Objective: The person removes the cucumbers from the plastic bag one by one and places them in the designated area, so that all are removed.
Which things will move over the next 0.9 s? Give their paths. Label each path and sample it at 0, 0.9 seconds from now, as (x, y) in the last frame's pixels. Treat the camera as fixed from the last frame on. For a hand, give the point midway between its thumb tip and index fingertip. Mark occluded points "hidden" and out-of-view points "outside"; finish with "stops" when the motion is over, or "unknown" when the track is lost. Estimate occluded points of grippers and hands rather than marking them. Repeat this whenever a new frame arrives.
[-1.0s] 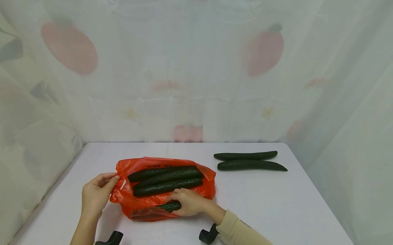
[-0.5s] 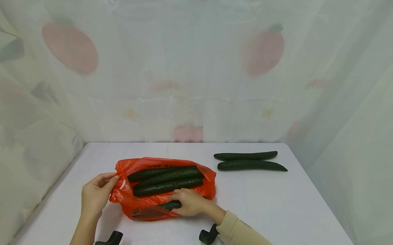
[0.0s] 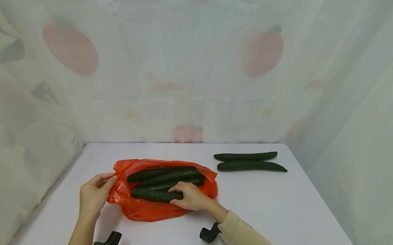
dark green cucumber: (165, 197) (156, 185)
right hand: (164, 199) (156, 187)

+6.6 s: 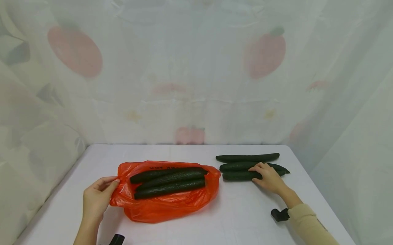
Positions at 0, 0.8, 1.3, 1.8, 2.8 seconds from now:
right hand: (248, 176) (246, 172) (240, 167) (230, 170) (194, 178)

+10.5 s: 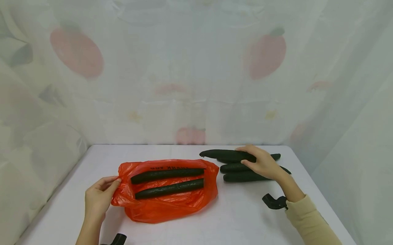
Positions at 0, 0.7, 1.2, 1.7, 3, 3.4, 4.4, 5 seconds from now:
dark green cucumber: (238, 156) (256, 168) (260, 177) (260, 183) stops
right hand: (235, 157) (253, 169) (255, 179) (254, 184) (255, 185) (255, 184) (253, 178) (240, 173)

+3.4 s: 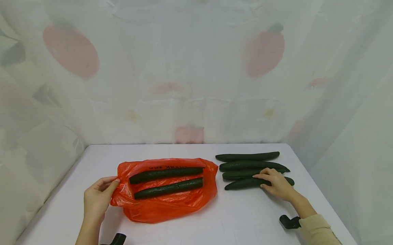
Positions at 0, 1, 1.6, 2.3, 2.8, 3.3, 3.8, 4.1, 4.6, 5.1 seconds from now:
right hand: (254, 182) (252, 177) (240, 172) (225, 169) (207, 170) (186, 175) (166, 183) (160, 183) (157, 183) (161, 184)

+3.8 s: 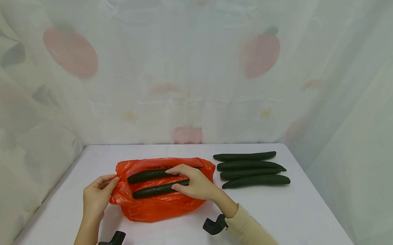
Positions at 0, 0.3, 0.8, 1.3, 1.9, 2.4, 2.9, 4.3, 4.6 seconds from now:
dark green cucumber: (167, 188) (167, 188) (167, 188) (167, 188) (168, 187) (167, 186) (166, 179) (151, 172) (144, 169)
right hand: (165, 181) (158, 182) (155, 182) (159, 183) (162, 189) (162, 187) (163, 180) (154, 172) (149, 170)

